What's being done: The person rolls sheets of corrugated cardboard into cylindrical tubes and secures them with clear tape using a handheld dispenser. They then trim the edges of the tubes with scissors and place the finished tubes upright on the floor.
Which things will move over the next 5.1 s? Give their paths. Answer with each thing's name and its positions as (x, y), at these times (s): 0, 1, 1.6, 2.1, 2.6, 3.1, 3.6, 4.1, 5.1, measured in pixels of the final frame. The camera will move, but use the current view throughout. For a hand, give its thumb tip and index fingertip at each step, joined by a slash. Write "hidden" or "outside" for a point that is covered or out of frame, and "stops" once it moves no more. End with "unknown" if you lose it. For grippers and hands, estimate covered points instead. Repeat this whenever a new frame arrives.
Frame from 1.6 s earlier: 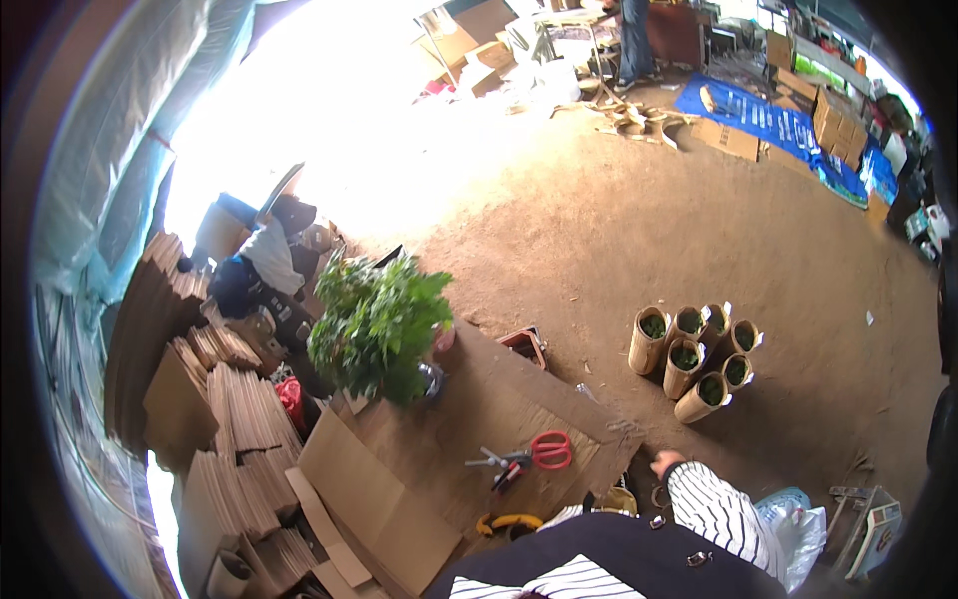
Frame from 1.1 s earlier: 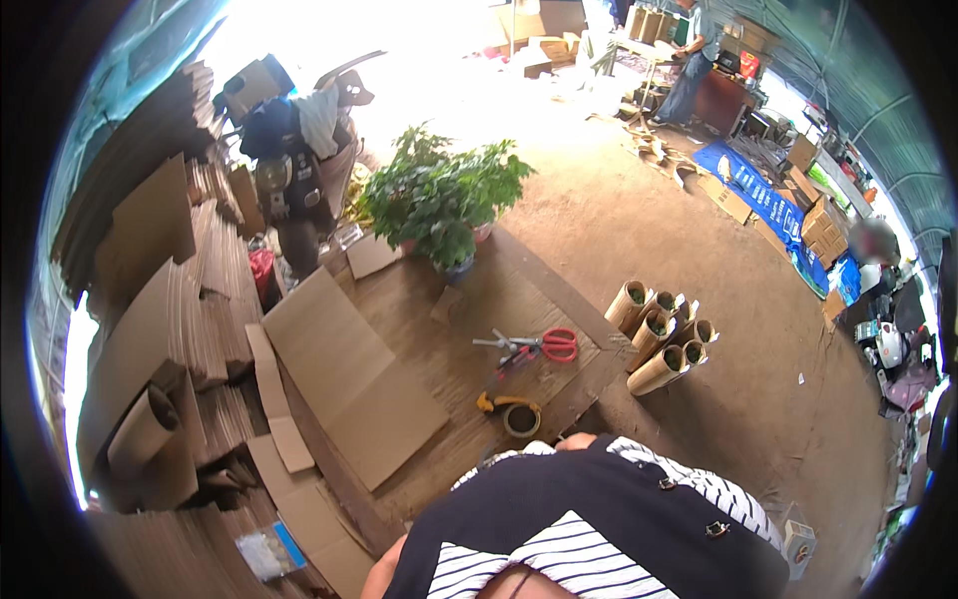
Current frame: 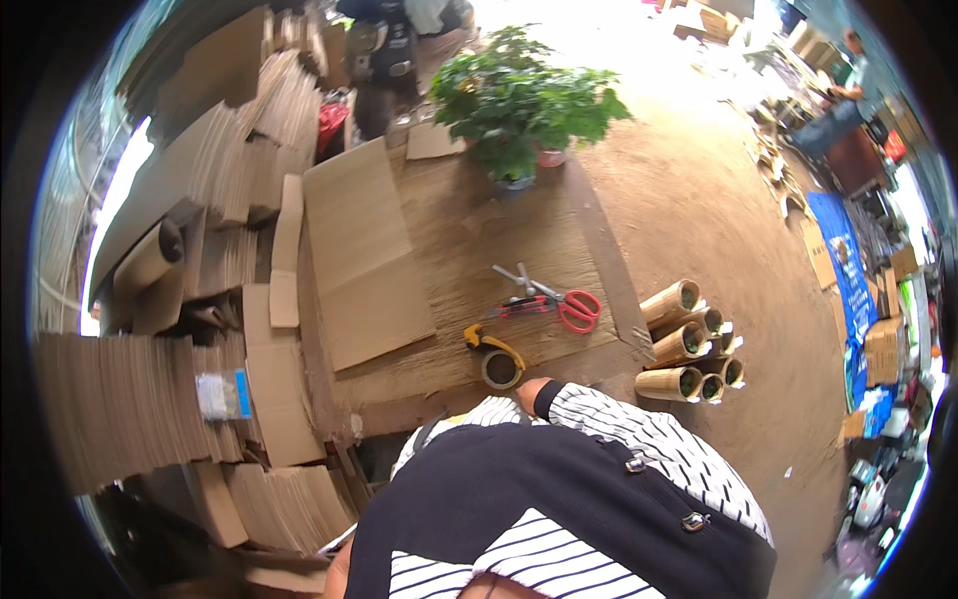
leafy plant in a dark plastic-wrapped pot: (509, 150) (509, 150) (509, 150) (503, 164) (440, 173) (357, 289) (369, 300) (341, 311) (334, 303)
yellow tape dispenser: (495, 358) (505, 362) (526, 368) stops
left hand: (396, 502)/(395, 502) (413, 358)/(404, 336) (410, 325)/(387, 312) (413, 336)/(386, 323) (418, 329)/(395, 316) (428, 365)/(416, 352) (421, 343)/(423, 342) (402, 299)/(400, 286) (398, 359)/(399, 356)
right hand: (524, 402)/(524, 399) (533, 372)/(537, 361) (547, 237)/(549, 229) (528, 194)/(530, 181) (503, 200)/(516, 178) (421, 279)/(435, 270) (420, 279)/(440, 274) (399, 299)/(424, 278) (383, 311)/(403, 291)

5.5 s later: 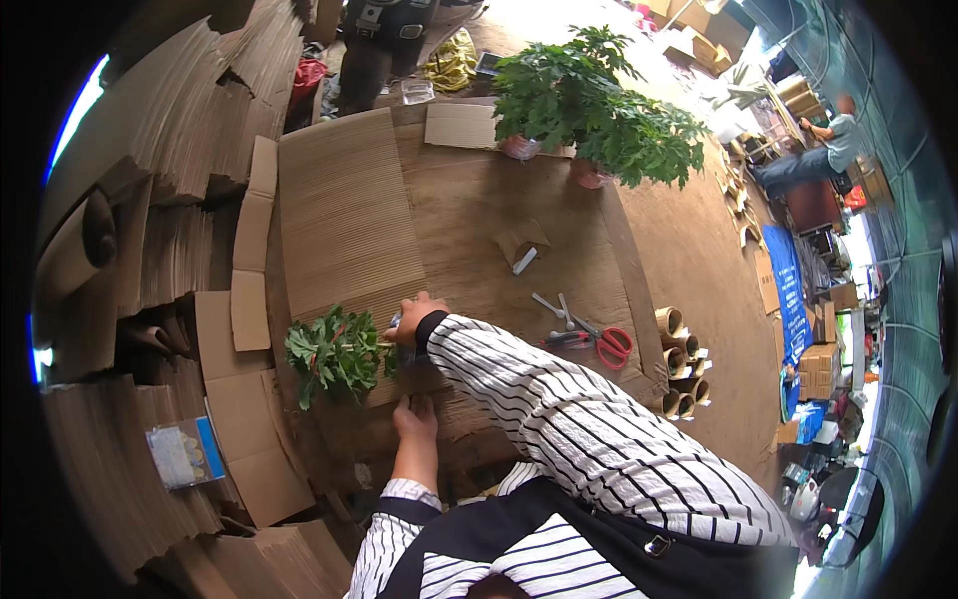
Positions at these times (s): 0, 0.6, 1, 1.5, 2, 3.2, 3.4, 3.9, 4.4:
corrugated cardboard sheet: (353, 240) (367, 296) (398, 317) (396, 314) (394, 309) (376, 336) (371, 333) (375, 341) (375, 306)
leafy plant in a dark plastic-wrapped pot: (353, 352) (371, 384) (392, 412) (387, 410) (385, 411) (382, 423) (371, 426) (400, 417) (378, 396)
left hand: (399, 393)/(406, 387) (428, 416)/(423, 411) (439, 440)/(445, 439) (443, 427)/(443, 417) (441, 428)/(442, 419) (433, 452)/(439, 448) (416, 410)/(418, 401) (374, 390)/(356, 393) (264, 416)/(264, 408)
right hand: (387, 335)/(410, 308) (408, 369)/(423, 340) (433, 397)/(446, 367) (428, 396)/(440, 364) (428, 398)/(437, 364) (453, 435)/(433, 411) (451, 433)/(430, 418) (448, 438)/(429, 403) (465, 413)/(436, 362)

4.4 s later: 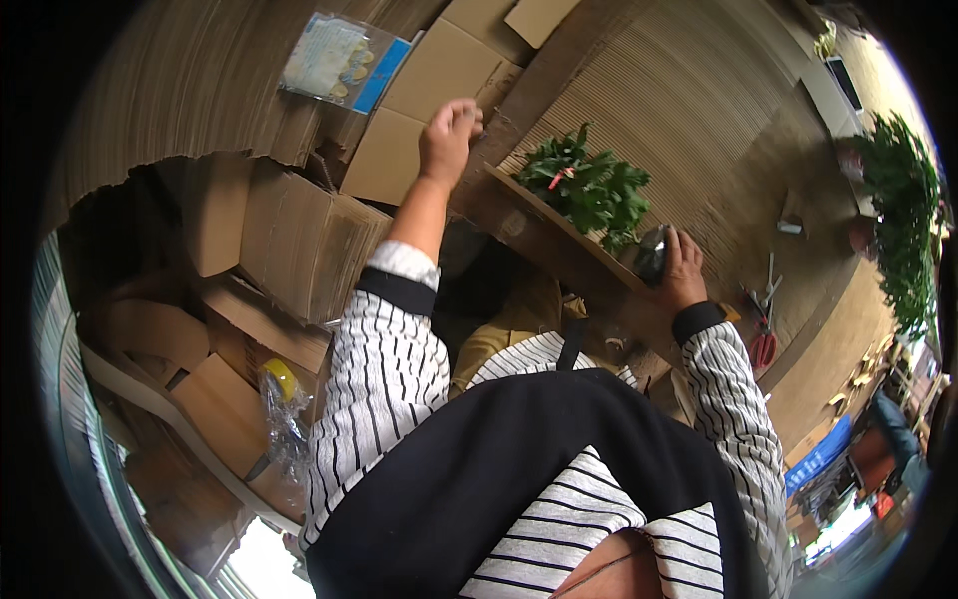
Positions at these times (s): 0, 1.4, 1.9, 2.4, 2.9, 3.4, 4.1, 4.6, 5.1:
corrugated cardboard sheet: (651, 127) (605, 186) (621, 150) (620, 175) (628, 165) (650, 159) (647, 158) (659, 166) (684, 181)
leafy plant in a dark plastic-wrapped pot: (599, 198) (612, 161) (612, 143) (659, 189) (648, 154) hidden hidden hidden hidden
left hand: (469, 113)/(473, 105) (624, 263)/(667, 234) (650, 219)/(664, 195) (626, 160)/(594, 154) (631, 121)/(604, 127) (696, 235)/(711, 207) (698, 216)/(697, 196) (648, 89)/(637, 125) (581, 45)/(594, 56)
right hand: (643, 285)/(670, 227) (664, 237)/(674, 198) (638, 253)/(678, 211) (640, 262)/(684, 212) (672, 261)/(705, 204) (716, 276)/(725, 218) (690, 278)/(727, 208) (706, 272)/(730, 201) (729, 278)/(740, 206)

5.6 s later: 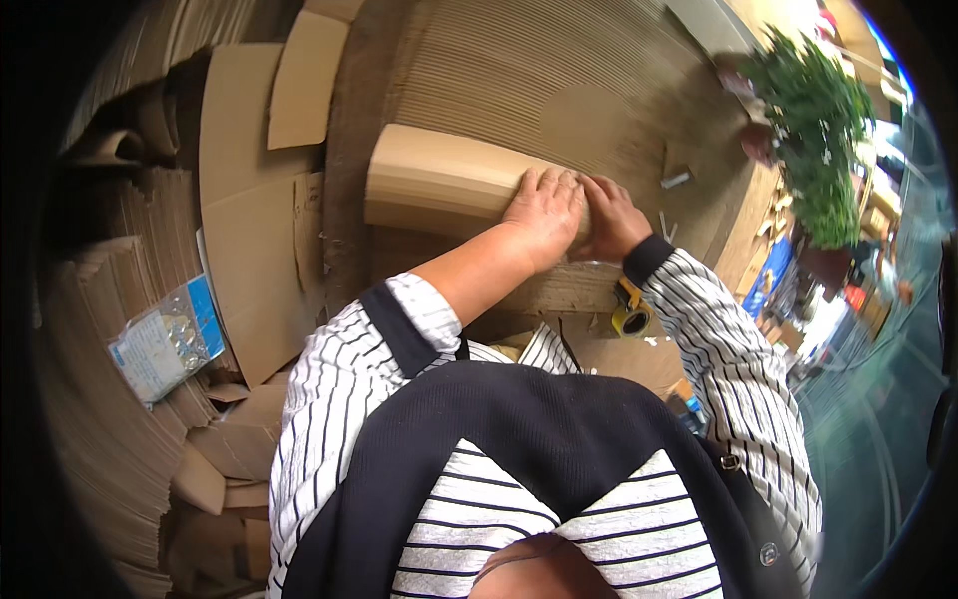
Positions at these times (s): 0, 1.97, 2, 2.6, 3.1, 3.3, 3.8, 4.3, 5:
corrugated cardboard sheet: (479, 172) (541, 197) (541, 197) (540, 202) (506, 190) (515, 202) (518, 203) (473, 173) (528, 164)
left hand: (557, 249)/(577, 183) (495, 238)/(555, 179) (494, 236)/(555, 177) (490, 239)/(549, 183) (567, 208)/(558, 160) (571, 186)/(545, 159) (563, 176)/(546, 173) (579, 177)/(562, 167) (568, 172)/(551, 154)
right hand: (575, 253)/(583, 176) (583, 240)/(597, 174) (587, 239)/(597, 172) (589, 248)/(608, 185) (584, 250)/(604, 185) (576, 254)/(602, 192) (575, 264)/(604, 209) (578, 253)/(599, 182) (611, 259)/(632, 195)

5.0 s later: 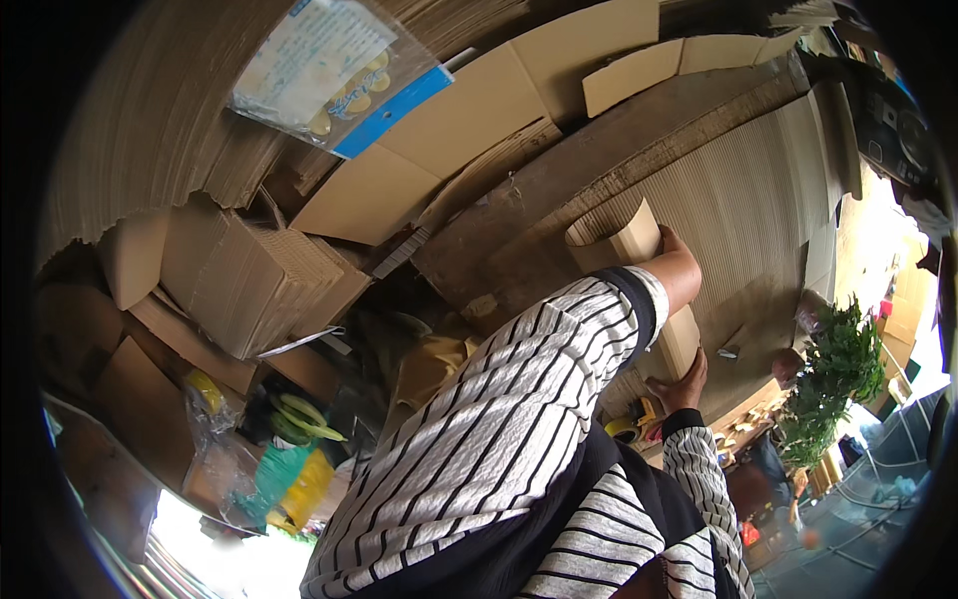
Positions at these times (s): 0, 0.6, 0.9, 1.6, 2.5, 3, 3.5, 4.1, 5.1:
corrugated cardboard sheet: (651, 270) (646, 284) (638, 257) (674, 254) (702, 248) (653, 276) (649, 303) (646, 282) (656, 261)
leafy plant in a dark plastic-wrapped pot: hidden hidden hidden hidden (705, 318) (659, 348) (665, 350) (665, 349) (665, 359)
left hand: (679, 298)/(671, 276) (668, 276)/(668, 258) (646, 353)/(688, 319) (663, 343)/(680, 306) (694, 313)/(703, 280) (641, 344)/(664, 311) (647, 349)/(669, 308) (632, 352)/(661, 311) (654, 343)/(689, 299)
right hand: (649, 382)/(701, 347) (652, 369)/(692, 322) (642, 354)/(687, 320) (655, 357)/(700, 323) (697, 337)/(707, 301) (628, 359)/(679, 344) (639, 371)/(688, 332) (634, 365)/(664, 339) (662, 356)/(687, 301)

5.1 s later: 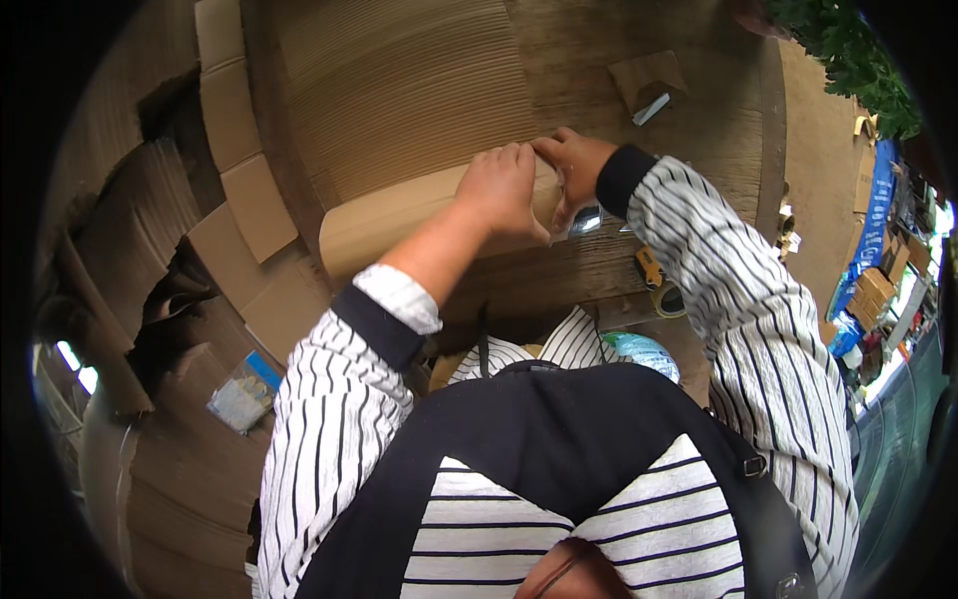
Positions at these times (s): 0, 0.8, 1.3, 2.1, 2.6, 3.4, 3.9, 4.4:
corrugated cardboard sheet: (427, 207) (418, 180) (447, 166) (413, 144) (409, 146) (439, 229) (468, 250) (464, 224)
leafy plant in a dark plastic-wrapped pot: (584, 219) (583, 193) (582, 177) (551, 133) (556, 100) (576, 186) (583, 203) hidden
left hand: (540, 231)/(526, 147) (548, 189)/(542, 140) (439, 208)/(424, 129) (518, 177)/(505, 89) (524, 165)/(513, 97) (535, 253)/(519, 180) (427, 289)/(414, 237) (471, 245)/(441, 182)
right hand: (566, 227)/(535, 146) (575, 214)/(547, 122) (565, 191)/(532, 109) (563, 194)/(560, 90) (555, 165)/(529, 102) (565, 255)/(548, 184) (572, 252)/(553, 206) (568, 231)/(536, 153)

